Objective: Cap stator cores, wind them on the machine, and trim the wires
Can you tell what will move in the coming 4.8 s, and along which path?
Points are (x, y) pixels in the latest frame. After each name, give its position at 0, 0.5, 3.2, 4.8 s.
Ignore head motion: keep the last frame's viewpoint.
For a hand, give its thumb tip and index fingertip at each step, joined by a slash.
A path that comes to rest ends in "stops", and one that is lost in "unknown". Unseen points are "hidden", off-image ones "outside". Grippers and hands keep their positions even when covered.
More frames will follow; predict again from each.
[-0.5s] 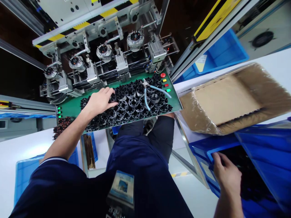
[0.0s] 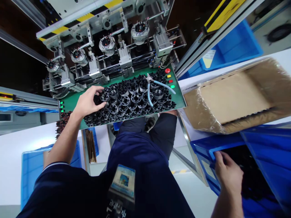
brown cardboard sheet: (232, 97) (232, 97) (237, 94) (101, 138)
left hand: (108, 102)/(104, 90) (108, 99)/(101, 90) (243, 92)/(222, 77) (103, 144)/(107, 135)

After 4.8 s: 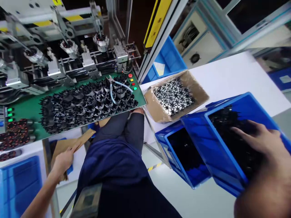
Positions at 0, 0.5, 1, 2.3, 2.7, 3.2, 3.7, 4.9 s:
pair of steel stator cores: hidden hidden hidden hidden hidden (171, 104) hidden (145, 134)
black pronged plastic end caps: hidden hidden hidden hidden hidden (249, 115) (229, 124) (155, 133)
right hand: (233, 126)/(250, 120) (232, 124)/(252, 124) (241, 125)/(251, 121) (230, 119)/(240, 121) (228, 116)/(229, 116) (239, 113)/(243, 111) (219, 124)/(223, 122) (145, 139)/(157, 127)

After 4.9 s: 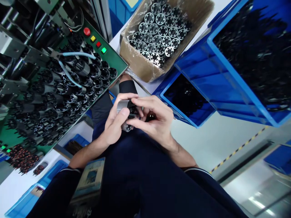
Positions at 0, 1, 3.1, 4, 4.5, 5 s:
pair of steel stator cores: (126, 116) (120, 119) hidden (131, 124) (125, 123) (127, 124)
black pronged plastic end caps: (135, 111) (139, 126) hidden hidden hidden hidden
black plastic end cap: hidden hidden hidden (139, 120) (133, 119) (134, 122)
black plastic end cap: hidden hidden hidden (152, 123) (149, 134) (148, 135)
left hand: (122, 107)/(133, 99) (135, 131)/(128, 111) unknown
right hand: (127, 123)/(134, 102) (139, 140)/(139, 132) (182, 97)/(181, 88) (140, 121)/(136, 113) (132, 133)/(132, 114) (133, 137)/(137, 118)

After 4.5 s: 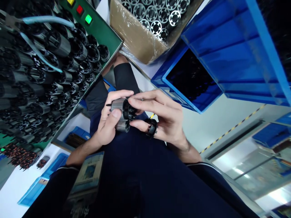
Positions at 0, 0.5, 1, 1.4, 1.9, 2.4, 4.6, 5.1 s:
pair of steel stator cores: (121, 115) (122, 117) (121, 118) (123, 114) (124, 118) (122, 118) (117, 105) (114, 108)
black plastic end cap: (130, 110) (131, 114) (128, 116) (124, 106) (129, 113) (127, 110) (119, 95) hidden
black plastic end cap: (151, 128) (150, 129) (148, 129) (142, 123) (150, 126) (149, 123) (126, 113) hidden
left hand: (116, 106)/(124, 95) (121, 110)/(137, 98) (116, 113)/(128, 99) (113, 96)/(127, 96) (115, 109)/(131, 101) (114, 106)/(131, 99) (93, 89)/(123, 86) (135, 114)/(145, 87)
right hand: (130, 127)/(128, 103) (130, 132)/(134, 108) (128, 131)/(124, 110) (125, 118)/(123, 104) (130, 121)/(130, 112) (131, 117)/(128, 109) (125, 125)/(128, 109) unknown

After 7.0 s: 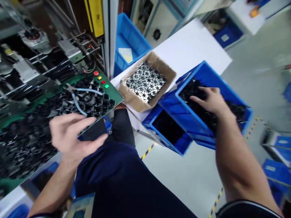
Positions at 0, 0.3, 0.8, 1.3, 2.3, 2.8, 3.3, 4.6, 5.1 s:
pair of steel stator cores: hidden hidden hidden (144, 104) (126, 143) (115, 138) (116, 144) (105, 133) (112, 137)
black pronged plastic end caps: hidden hidden hidden hidden (179, 127) (124, 135) (125, 139) (136, 142) (120, 144)
left hand: (105, 132)/(91, 119) (145, 93)/(145, 91) (142, 97)/(143, 96) (147, 108)/(146, 100) (125, 133)/(131, 132) (108, 126)/(117, 124) (115, 135)/(126, 126) (103, 121)/(108, 121) (104, 127)/(117, 125)
right hand: (194, 97)/(199, 89) (190, 97)/(194, 93) (191, 102)/(201, 95) (210, 95)/(208, 91) (169, 116)/(166, 116) (120, 145)/(121, 138) (122, 150)/(123, 139) (126, 153)/(137, 143) (120, 155)/(121, 139)

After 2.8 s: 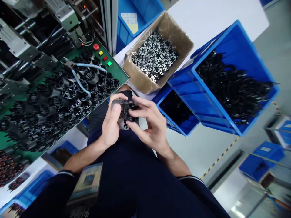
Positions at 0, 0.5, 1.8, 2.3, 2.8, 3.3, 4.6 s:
pair of steel stator cores: (122, 114) (124, 120) (112, 110) (119, 113) (122, 115) (132, 118) (124, 125)
black pronged plastic end caps: (132, 111) (134, 115) (144, 119) (128, 121) (127, 124) (141, 120) hidden
left hand: (115, 100)/(124, 101) (123, 110)/(134, 102) (109, 96)/(113, 98) (111, 100)/(124, 101) (110, 99)/(127, 104) (120, 104)/(125, 103) (120, 115)/(129, 118)
right hand: (128, 122)/(130, 114) (130, 126)/(132, 114) (134, 130)/(145, 120) (127, 132)/(128, 116) (125, 134)/(127, 119) (128, 136)/(139, 120) (160, 102)/(161, 99)

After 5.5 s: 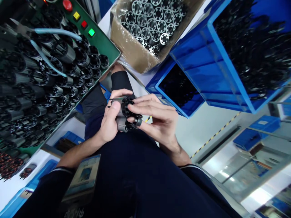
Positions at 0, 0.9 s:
black plastic end cap: (128, 107) (129, 116)
black plastic end cap: (136, 122) (139, 135)
right hand: (126, 121)/(126, 109) (124, 130)/(123, 123)

